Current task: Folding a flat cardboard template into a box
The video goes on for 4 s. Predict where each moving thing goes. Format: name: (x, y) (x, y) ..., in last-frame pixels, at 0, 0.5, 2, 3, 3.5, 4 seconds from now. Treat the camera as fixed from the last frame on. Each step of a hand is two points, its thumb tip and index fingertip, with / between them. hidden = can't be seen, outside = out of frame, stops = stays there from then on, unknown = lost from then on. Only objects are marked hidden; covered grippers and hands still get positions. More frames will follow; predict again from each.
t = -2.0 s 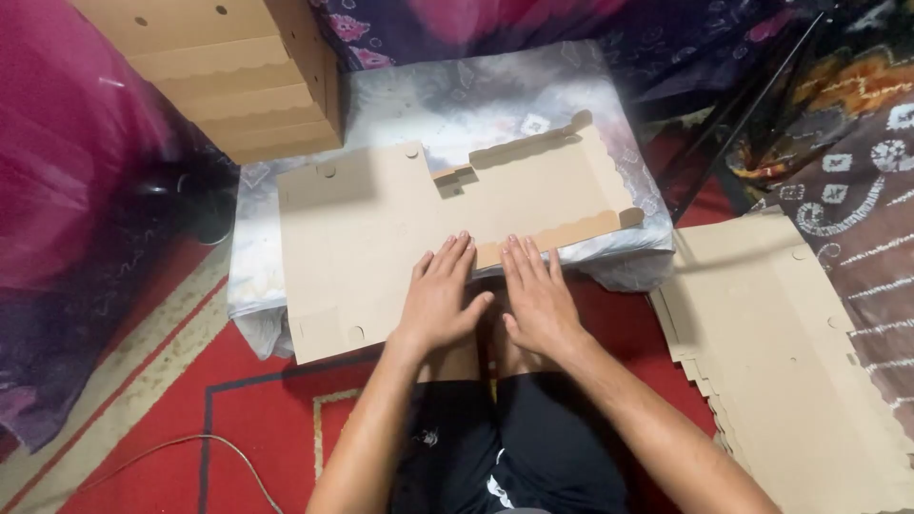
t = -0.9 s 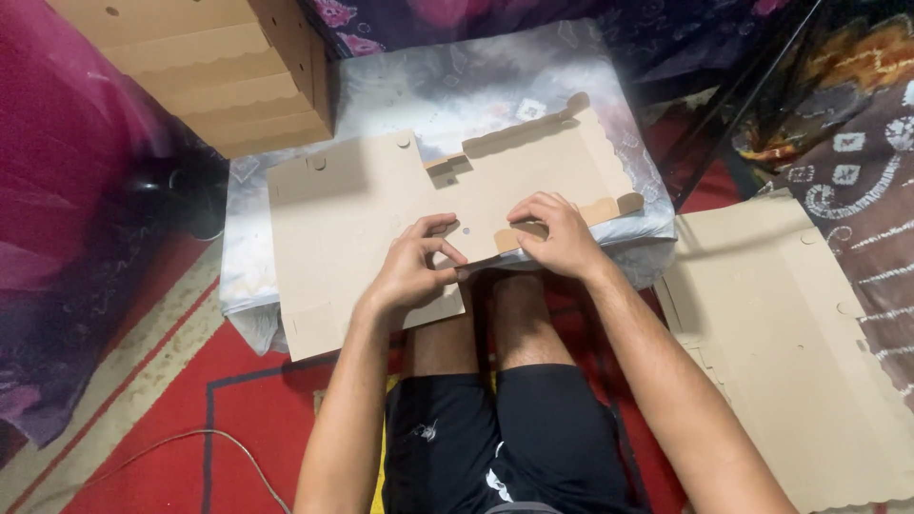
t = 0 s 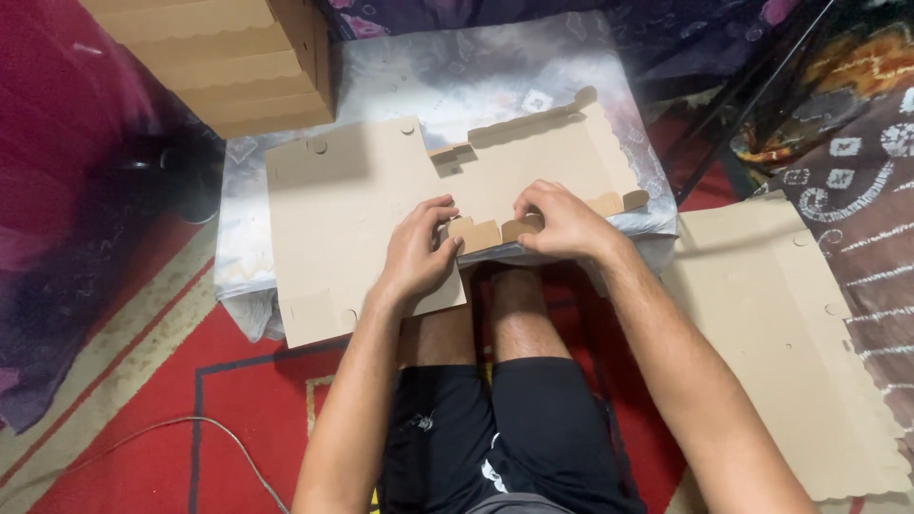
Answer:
left hand: (458, 242)/(457, 215) (463, 244)/(457, 226) (469, 249)/(462, 233) (497, 278)/(494, 229) (503, 282)/(492, 223) (512, 284)/(503, 223)
right hand: (521, 240)/(518, 220) (520, 247)/(527, 237) (523, 230)/(519, 222) (518, 292)/(519, 219) (519, 275)/(537, 202) (542, 269)/(566, 195)

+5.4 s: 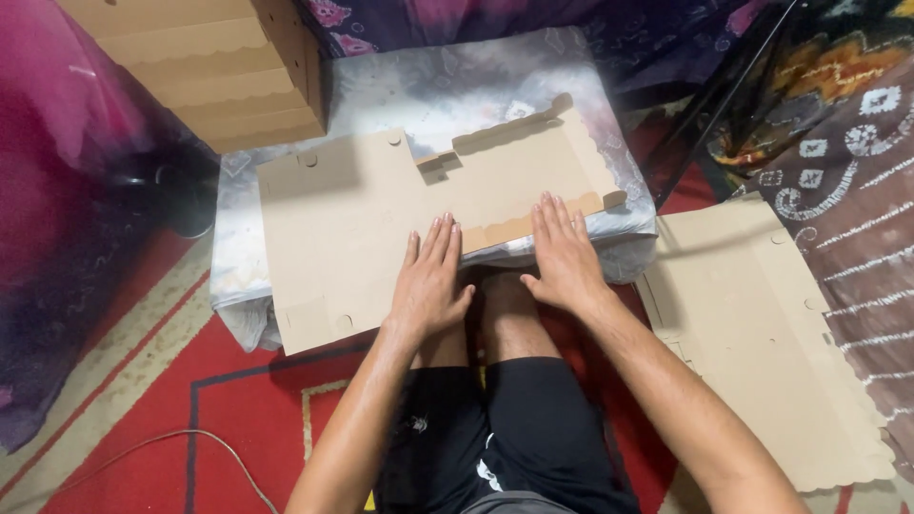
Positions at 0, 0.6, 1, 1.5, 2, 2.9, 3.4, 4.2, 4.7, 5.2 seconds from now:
left hand: (473, 293)/(457, 228) (490, 294)/(459, 230) (485, 290)/(454, 226) (475, 292)/(450, 226) (471, 285)/(452, 224) (475, 281)/(448, 225) (479, 285)/(452, 226) (504, 293)/(484, 231) (500, 300)/(474, 233) (502, 300)/(481, 232)
right hand: (526, 282)/(535, 208) (512, 287)/(523, 211) (528, 282)/(536, 202) (537, 275)/(542, 197) (541, 276)/(543, 205) (536, 281)/(539, 213) (550, 275)/(563, 204) (505, 296)/(500, 232) stops

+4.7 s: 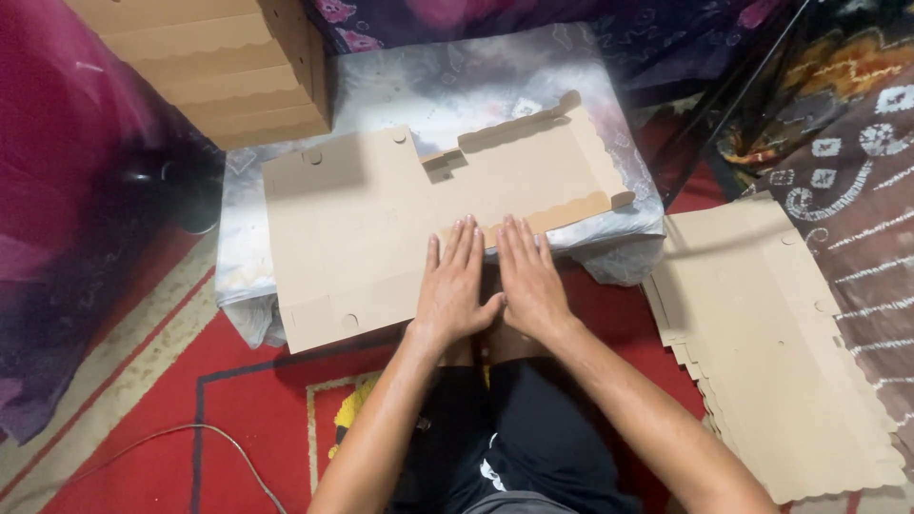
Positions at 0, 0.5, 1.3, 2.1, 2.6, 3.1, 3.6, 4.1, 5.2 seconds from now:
left hand: (505, 300)/(480, 232) (508, 300)/(487, 232) (481, 288)/(456, 226) (494, 288)/(470, 223) (488, 287)/(466, 223) (487, 287)/(464, 224) (482, 283)/(455, 225) (469, 267)/(448, 226) (495, 276)/(484, 234)
right hand: (506, 301)/(499, 232) (509, 299)/(503, 226) (550, 273)/(560, 200) (518, 291)/(513, 215) (523, 291)/(519, 216) (532, 287)/(531, 216) (538, 287)/(539, 214) (541, 283)/(545, 211) (509, 298)/(510, 225)

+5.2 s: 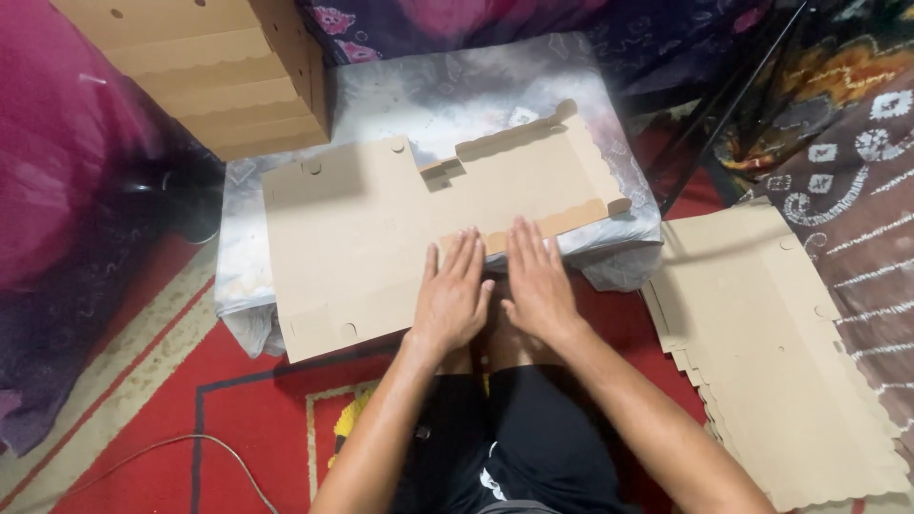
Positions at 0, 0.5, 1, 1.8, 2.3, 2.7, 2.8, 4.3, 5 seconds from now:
brown cardboard box template: (433, 217) (434, 218) (434, 216) (434, 216) (436, 217) (433, 217) (433, 217) (461, 244) (453, 245)
left hand: (494, 284)/(483, 242) (495, 284)/(484, 242) (497, 288)/(488, 244) (446, 270)/(420, 227) (488, 282)/(468, 239) (468, 276)/(450, 237) (470, 277)/(445, 236) (437, 279)/(412, 256) (434, 262)/(404, 234)
right hand: (508, 305)/(509, 233) (506, 307)/(504, 236) (506, 307)/(498, 240) (534, 289)/(543, 216) (526, 290)/(541, 217) (535, 290)/(541, 218) (526, 293)/(535, 223) (505, 314)/(534, 266) (506, 321)/(528, 279)

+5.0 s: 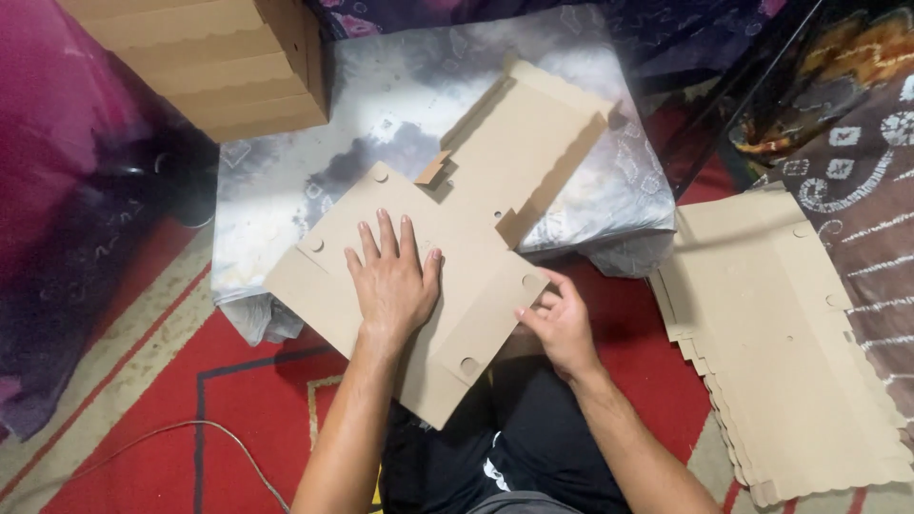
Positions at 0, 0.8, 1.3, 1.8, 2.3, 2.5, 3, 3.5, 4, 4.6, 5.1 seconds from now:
brown cardboard box template: (457, 233) (458, 214) (467, 192) (466, 191) (466, 187) (466, 186) (472, 195) (471, 198) (469, 149) (453, 123) (458, 133)
left hand: (438, 252)/(406, 221) (445, 284)/(416, 240) (464, 368)/(454, 285) (430, 338)/(450, 300) (426, 271)/(401, 217) (437, 253)/(416, 210) (415, 137)/(388, 122) (395, 130)/(391, 123) (386, 70)/(383, 64) (448, 296)/(442, 236) (435, 287)/(432, 251)
right hand: (512, 311)/(535, 268) (532, 315)/(589, 254) (558, 331)/(545, 303) (567, 318)/(555, 298) (554, 258)/(571, 208) (532, 204)/(552, 173) (504, 108)/(525, 106) (521, 103)/(522, 99) (531, 42)/(537, 33) (523, 231)/(525, 184) (539, 269)/(532, 227)

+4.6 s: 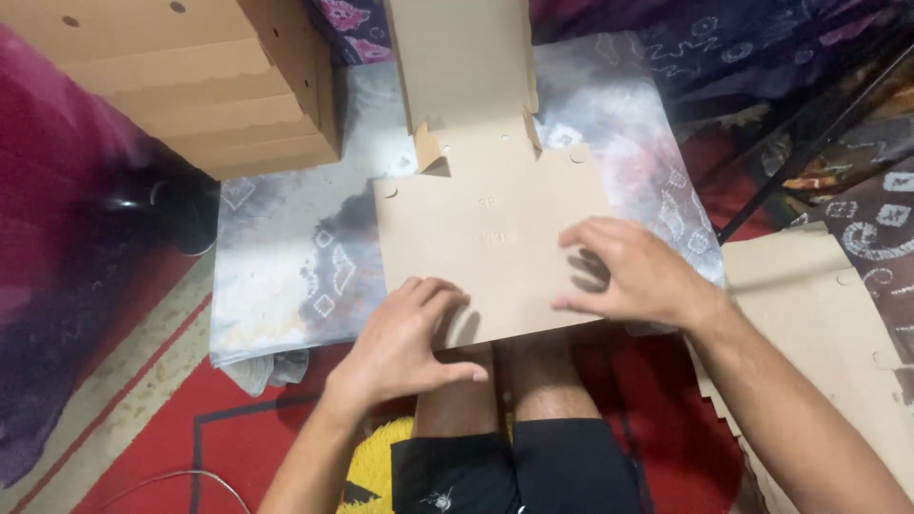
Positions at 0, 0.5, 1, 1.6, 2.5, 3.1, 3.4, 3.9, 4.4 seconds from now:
left hand: (474, 376)/(467, 304) (456, 355)/(454, 314) (440, 273)/(429, 271) (514, 310)/(495, 260) (463, 301)/(441, 257) (505, 320)/(494, 270) (512, 332)/(496, 281) (490, 320)/(462, 272) (489, 319)/(466, 273)
right hand: (559, 301)/(560, 247) (571, 333)/(562, 286) (536, 280)/(530, 251) (505, 328)/(508, 251) (533, 334)/(556, 240) (507, 359)/(512, 265) (508, 368)/(514, 275) (523, 345)/(558, 251) (522, 347)/(554, 259)

